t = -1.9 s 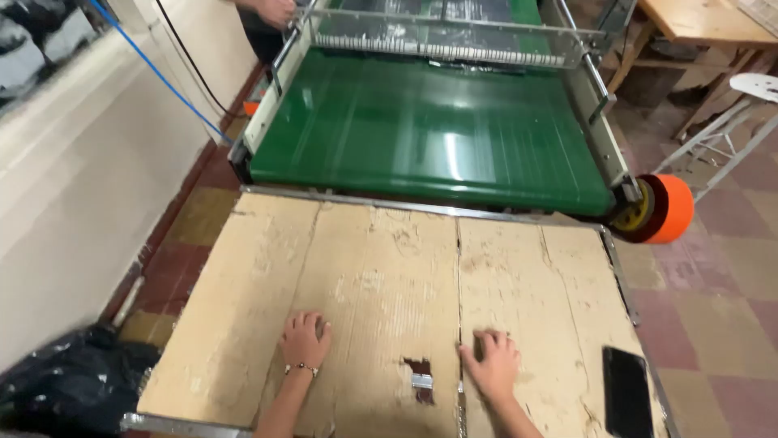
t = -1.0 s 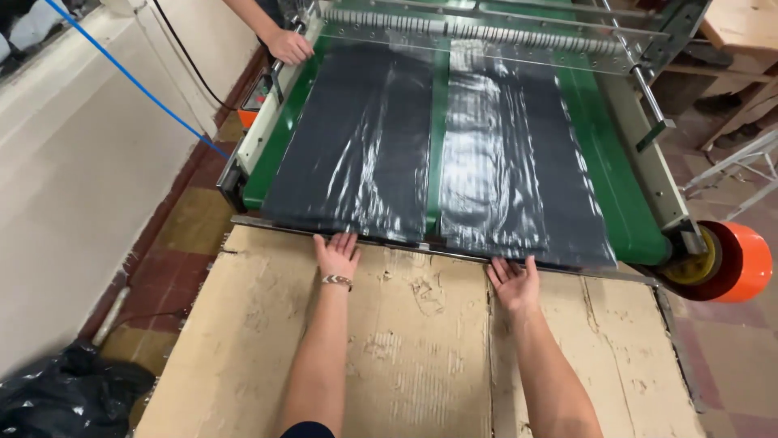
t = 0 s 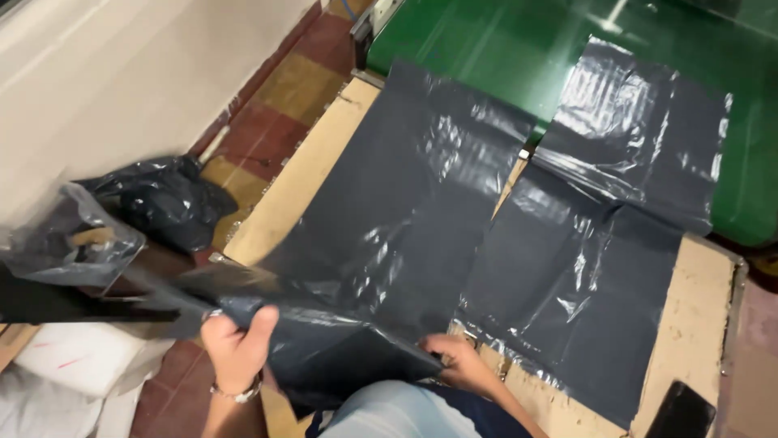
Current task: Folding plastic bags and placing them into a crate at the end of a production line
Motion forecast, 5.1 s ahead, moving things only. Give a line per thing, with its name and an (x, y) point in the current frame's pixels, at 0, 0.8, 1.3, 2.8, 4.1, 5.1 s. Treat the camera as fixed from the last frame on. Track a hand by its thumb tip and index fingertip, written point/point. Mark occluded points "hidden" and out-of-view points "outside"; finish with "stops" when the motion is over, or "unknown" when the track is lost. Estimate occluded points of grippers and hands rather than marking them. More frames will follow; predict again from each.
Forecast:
dark gray plastic bag: (371, 237) (394, 177) (404, 178) (388, 234) (355, 265) (350, 260)
left hand: (271, 305)/(252, 338) (303, 225)/(296, 229) (319, 217)/(300, 217) (347, 185)/(343, 172) (316, 331)/(309, 324) (483, 335)/(497, 292)
right hand: (426, 362)/(425, 364) (457, 291)/(463, 291) (459, 298)/(473, 302) (452, 308)/(452, 293) (317, 326)/(319, 314) (599, 368)/(644, 393)

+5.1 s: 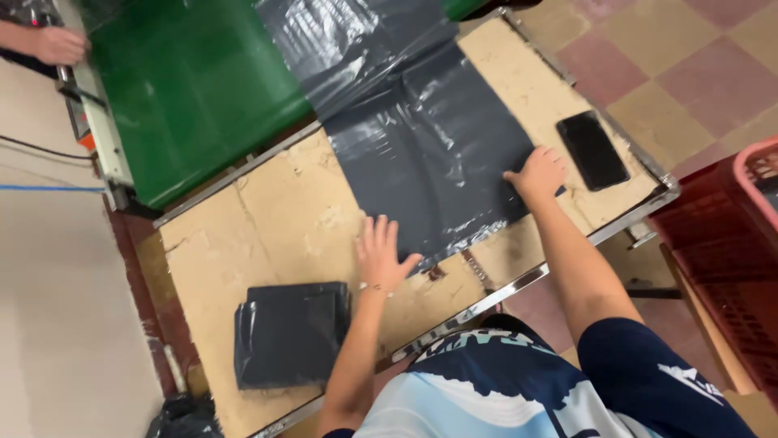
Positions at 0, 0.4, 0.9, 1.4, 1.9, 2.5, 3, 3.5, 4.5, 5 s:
dark gray plastic bag: (407, 116) (409, 108) (438, 123) (444, 182) (418, 172) (420, 172) (431, 173) (443, 193) (486, 193) (500, 189)
left hand: (419, 256)/(393, 223) (460, 252)/(426, 214) (401, 288)/(401, 263) (340, 239)/(345, 208) (342, 189)/(327, 192) (433, 165)/(410, 154) (322, 170)/(366, 158) (363, 204)/(336, 202) (421, 185)/(425, 200) (455, 181)/(450, 176)
right hand: (505, 176)/(540, 155) (494, 138)/(495, 135) (583, 151)/(556, 136) (561, 125)/(564, 115) (438, 79)/(445, 76) (420, 79)/(427, 53) (466, 93)/(463, 84) (521, 176)/(505, 175) (532, 206)/(523, 213) (536, 200)/(533, 212)

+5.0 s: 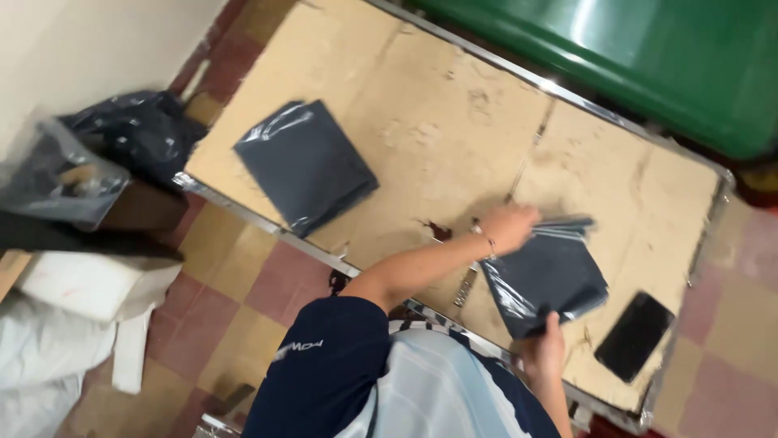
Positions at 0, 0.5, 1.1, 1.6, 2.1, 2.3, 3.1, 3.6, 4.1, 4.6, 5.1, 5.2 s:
dark gray plastic bag: (306, 167) (303, 167) (343, 176) (320, 182) (336, 159) (346, 176) (337, 170) (377, 213) outside outside hidden hidden
dark gray plastic bag: (543, 275) (484, 235) (464, 256) (328, 147) (323, 135) (330, 164) (324, 160) (379, 224) outside outside hidden hidden
left hand: (531, 231)/(533, 224) (368, 148)/(357, 125) (303, 127)/(296, 117) (292, 138)/(292, 129) (274, 119)/(277, 116) (284, 142)/(281, 137) (312, 129)/(301, 117) (372, 203)/(386, 196) (474, 282)/(475, 281) (471, 289)/(468, 291) (424, 263)/(418, 261) (392, 241)/(388, 241)
right hand: (555, 313)/(540, 316) (520, 262)/(527, 255) (489, 270)/(501, 261) (346, 171)/(359, 163) (338, 168)/(349, 157) (357, 204)/(366, 197) (277, 223)/(287, 188) (402, 237)/(416, 216) outside outside outside (591, 391)/(596, 391)

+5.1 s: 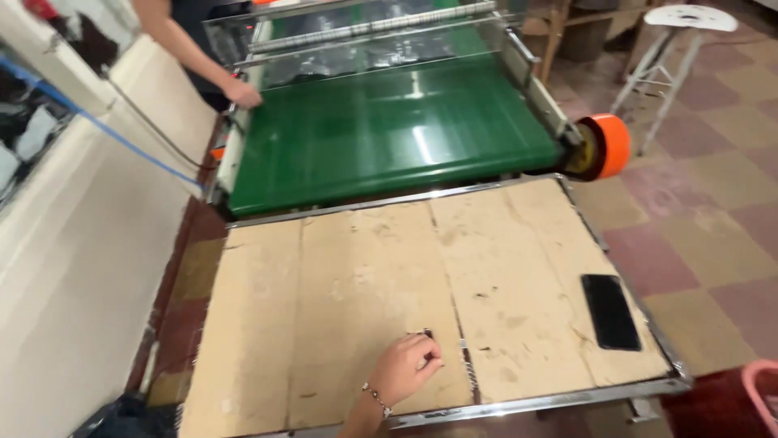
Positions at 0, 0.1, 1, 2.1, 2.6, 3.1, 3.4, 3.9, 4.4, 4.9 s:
dark gray plastic bag: (314, 55) (314, 55) (314, 55) (300, 168) (264, 274) (264, 304) (299, 303) (300, 299) (300, 304) (304, 310)
dark gray plastic bag: (407, 41) (407, 41) (407, 41) (427, 143) (437, 207) stops
left hand: (439, 360)/(433, 361) (404, 361)/(401, 363) (297, 352)/(293, 354) (278, 238)/(287, 249) (223, 407)/(213, 400) (207, 279)/(209, 264) (233, 359)/(219, 366) (256, 359)/(237, 350) (328, 319)/(314, 294) (223, 298)/(266, 294)
right hand: (736, 393)/(733, 401) (631, 365)/(634, 362) (439, 318)/(458, 303) (444, 229)/(446, 235) (358, 307)/(362, 288) (368, 325)/(373, 311) (365, 307)/(378, 298) (385, 309)/(397, 300) (344, 238)/(349, 209) (351, 267)/(355, 261)

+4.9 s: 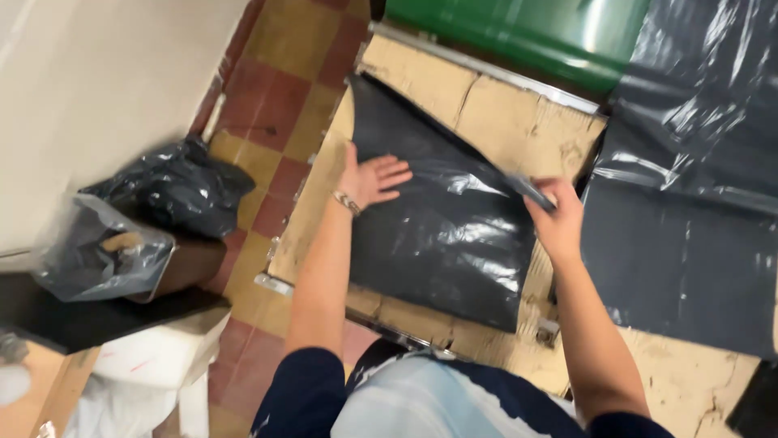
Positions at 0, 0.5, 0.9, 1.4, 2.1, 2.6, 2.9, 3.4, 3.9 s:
dark gray plastic bag: (440, 213) (424, 255) (424, 263) (433, 278) (414, 260) stops
dark gray plastic bag: (693, 176) (693, 176) (693, 176) (693, 176) (693, 176) (714, 209) (746, 214) (735, 279) (699, 409)
left hand: (348, 141)/(396, 159) (358, 189)/(347, 166) (353, 289)/(354, 284) (389, 245)/(396, 254) (514, 283)/(532, 241) (590, 280)/(583, 270) (570, 312)/(601, 275) (627, 359)/(630, 370) (508, 358)/(525, 368)
right hand: (525, 197)/(537, 195) (496, 299)/(497, 295) (425, 321)/(423, 293) (428, 319)/(429, 331) (551, 345)/(542, 341) (584, 335)/(576, 322) (597, 311)/(606, 289) (619, 390)/(618, 366) outside

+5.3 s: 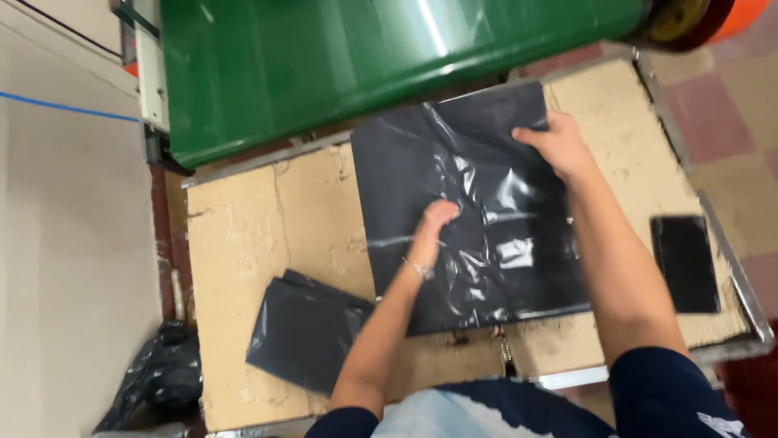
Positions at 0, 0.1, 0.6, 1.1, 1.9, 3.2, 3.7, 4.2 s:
dark gray plastic bag: (306, 331) (306, 331) (306, 331) (306, 331) (306, 331) (324, 324) (329, 330) (315, 326)
dark gray plastic bag: (468, 207) (470, 246) (474, 272) (507, 282) (563, 272) (472, 355) (320, 329) (296, 337)
left hand: (427, 215)/(449, 207) (376, 202)/(420, 204) (382, 245)/(366, 236) (469, 359)/(463, 351) (510, 241)/(495, 239) (282, 310)/(268, 307) (267, 327)/(263, 318) (292, 335)/(263, 314)
right hand: (513, 135)/(520, 127) (537, 190)/(544, 180) (587, 297)/(571, 285) (492, 361)/(478, 323) (593, 309)/(573, 310) (487, 381)/(487, 364) (355, 342)/(358, 328) (317, 405)/(292, 379)

